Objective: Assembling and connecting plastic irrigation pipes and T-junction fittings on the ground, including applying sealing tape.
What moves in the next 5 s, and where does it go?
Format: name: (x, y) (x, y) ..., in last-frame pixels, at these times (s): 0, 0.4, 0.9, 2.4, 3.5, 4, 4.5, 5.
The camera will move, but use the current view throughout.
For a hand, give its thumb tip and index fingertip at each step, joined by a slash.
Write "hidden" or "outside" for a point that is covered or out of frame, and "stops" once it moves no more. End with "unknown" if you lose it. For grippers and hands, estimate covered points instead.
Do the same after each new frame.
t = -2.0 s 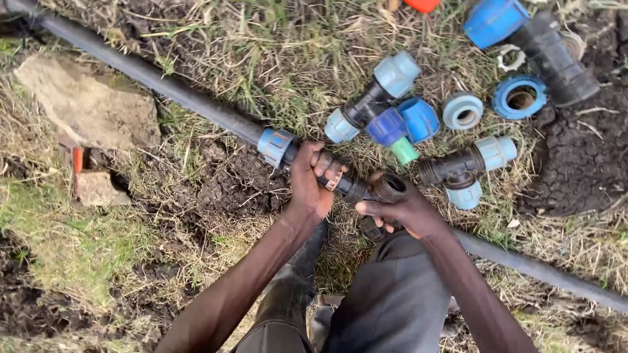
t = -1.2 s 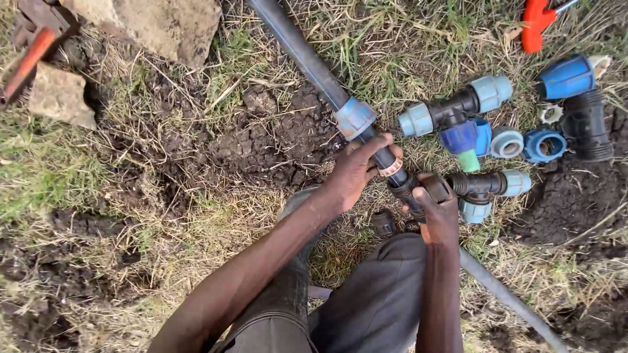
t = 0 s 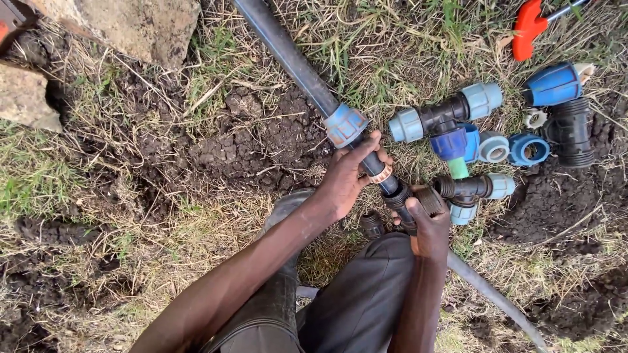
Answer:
black threaded T-fitting body: (411, 205) (409, 199) (411, 195) (413, 196) (426, 199) (425, 199) (417, 197) (421, 197)
pale orange grip ring: (382, 175) (387, 174) (396, 174) (393, 171) (400, 172) stops
long black irrigation pipe: (292, 61) (301, 60) (303, 48) (312, 51) (327, 66) stops
left hand: (375, 138)/(378, 149) (379, 134)/(380, 145) (384, 138)/(383, 145) (387, 175)/(377, 165) (396, 171)/(382, 170) (394, 171)/(382, 168) stops
right hand: (408, 201)/(415, 187) (407, 191)/(413, 183) (409, 187)/(415, 180) (446, 181)/(413, 190) (468, 186)/(421, 184) stops

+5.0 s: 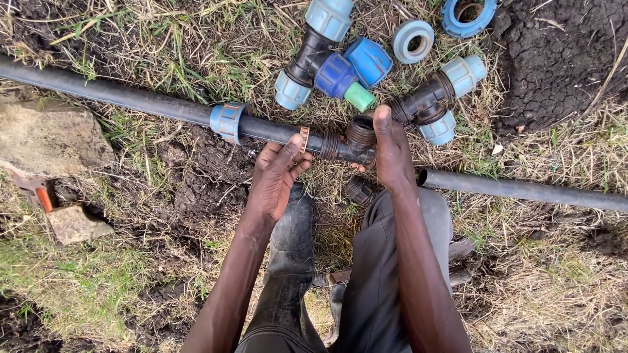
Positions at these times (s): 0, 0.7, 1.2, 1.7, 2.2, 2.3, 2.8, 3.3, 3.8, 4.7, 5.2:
black threaded T-fitting body: (355, 147) (355, 147) (354, 148) (352, 148) (356, 147) (355, 146) (353, 149) (356, 153) (359, 156) stops
light blue compression nut: (229, 123) (229, 123) (229, 123) (229, 123) (229, 121) (228, 122) (227, 122) (254, 137) (315, 151) (317, 152) (322, 149)
pale orange grip ring: (303, 139) (303, 139) (315, 144) (318, 144) (318, 145) (318, 145) (318, 145) (318, 145) hidden hidden hidden
long black irrigation pipe: (147, 100) (149, 101) (144, 99) (141, 100) (132, 99) (132, 99) (132, 99) (135, 103) (168, 103) stops
left hand: (299, 139)/(297, 139) (298, 141)/(298, 137) (308, 151)/(304, 144) (313, 150)/(311, 145) (217, 146)/(265, 139) (222, 145)/(264, 140) (250, 163)/(245, 151) (233, 147)/(243, 121) (292, 170)/(293, 138) (306, 166)/(319, 131) (315, 172)/(324, 140)
right hand: (386, 112)/(353, 128) (384, 109)/(348, 134) (373, 112)/(351, 144) (379, 110)/(352, 138) (380, 109)/(356, 134) (381, 112)/(358, 134) (379, 116)/(353, 140) (356, 131)/(350, 138) (359, 130)/(352, 137) (366, 124)/(356, 134) (367, 121)/(354, 138)

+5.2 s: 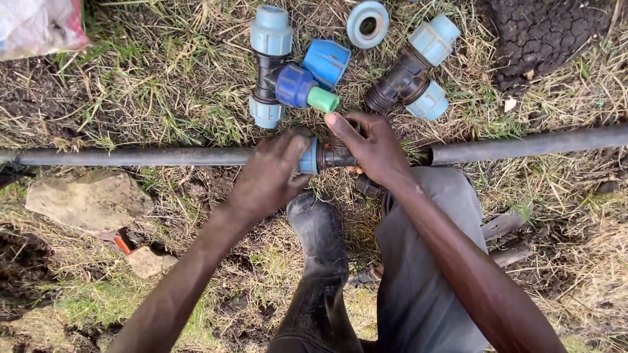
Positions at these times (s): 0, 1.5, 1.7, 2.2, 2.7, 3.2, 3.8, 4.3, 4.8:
left hand: (307, 178)/(307, 147) (314, 182)/(324, 128) (312, 170)/(322, 137) (307, 180)/(314, 130) (306, 181)/(315, 136) (320, 187)/(314, 133) (308, 191)/(315, 133) (310, 169)/(320, 136) (316, 180)/(327, 130)

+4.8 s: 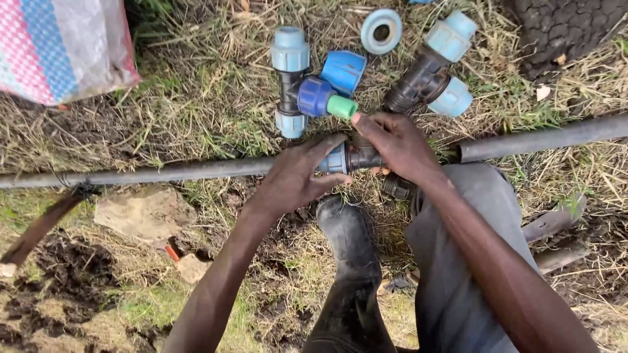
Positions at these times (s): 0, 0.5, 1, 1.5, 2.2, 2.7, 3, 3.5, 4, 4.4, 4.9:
black threaded T-fitting body: (366, 155) (366, 153) (366, 156) (369, 156) (369, 171) (376, 172) (369, 167) (367, 175) (360, 177) (364, 176) (367, 152)
light blue compression nut: (333, 159) (336, 159) (333, 160) (333, 160) (332, 174) (334, 169) (334, 164) (333, 166) (331, 168) (335, 171) (334, 160)
left hand: (341, 182)/(349, 133) (349, 190)/(349, 133) (343, 180)/(345, 136) (346, 186)/(345, 143) (335, 201)/(362, 144) (338, 195)/(351, 141) (339, 192)/(345, 142) (340, 192)/(344, 135) (341, 197)/(358, 144) (335, 187)/(344, 142) (334, 180)/(345, 135)
right hand: (362, 122)/(361, 126) (361, 117)/(359, 126) (364, 125)/(362, 126) (355, 123)/(359, 127) (372, 188)/(358, 138) (364, 182)/(372, 158) (369, 153)/(356, 145) (387, 209)/(351, 153) (359, 188)/(334, 147) (357, 201)/(346, 166) (361, 181)/(383, 133)

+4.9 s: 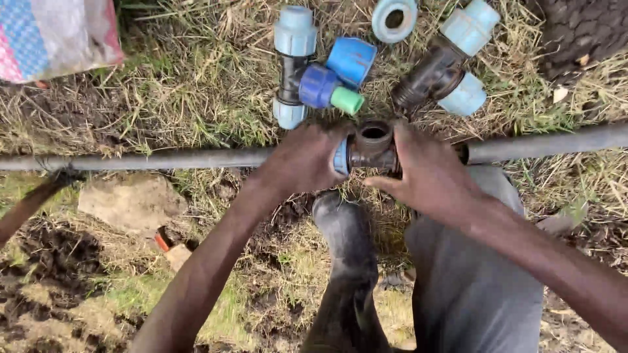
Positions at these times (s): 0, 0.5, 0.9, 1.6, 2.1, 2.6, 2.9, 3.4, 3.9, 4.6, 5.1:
black threaded T-fitting body: (375, 150) (372, 145) (364, 150) (370, 157) (374, 171) (371, 163) (367, 181) (368, 169) (375, 158) stops
light blue compression nut: (339, 157) (343, 155) (335, 154) (344, 164) (341, 167) (340, 159) (341, 173) (337, 161) (339, 163) stops
left hand: (339, 178)/(353, 131) (344, 175)/(349, 128) (341, 172)/(356, 121) (340, 176)/(353, 140) (325, 177)/(352, 135) (336, 174)/(350, 129) (331, 185)/(352, 146) (334, 170)/(355, 129) (329, 174)/(352, 133) (345, 190)/(355, 136) (345, 178)/(346, 138)
right hand: (367, 180)/(393, 131) (402, 171)/(385, 138) (379, 141)/(365, 121) (365, 192)/(370, 114) (373, 174)/(373, 164) (370, 158)/(355, 143) (371, 215)/(346, 153) (351, 200)/(363, 142) (342, 161)/(368, 157) (363, 150)/(379, 122) (369, 138)/(368, 126)

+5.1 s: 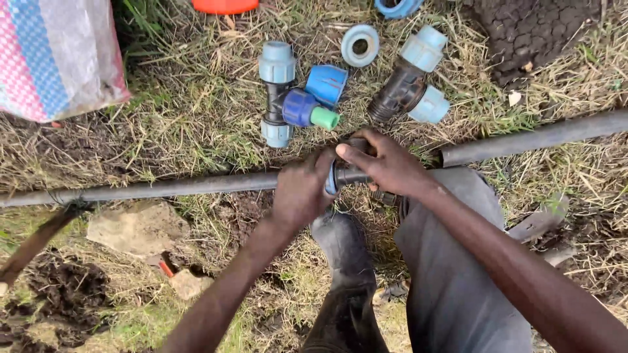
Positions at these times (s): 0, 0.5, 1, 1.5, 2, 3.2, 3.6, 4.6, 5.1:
light blue compression nut: (330, 177) (329, 175) (330, 174) (329, 168) (328, 171) (333, 172) (334, 171) (352, 147) (313, 210)
left hand: (334, 193)/(330, 156) (344, 213)/(345, 161) (334, 174)/(330, 149) (343, 202)/(338, 146) (341, 173)/(330, 151) (340, 180)/(334, 145) (343, 179)/(327, 150) (369, 152)/(348, 129) (329, 240)/(323, 220)
right hand: (347, 154)/(347, 144) (347, 164)/(349, 146) (338, 158)/(349, 141) (342, 150)/(347, 144) (344, 145)/(349, 147) (333, 134)/(349, 159) (335, 132)/(361, 158) unknown

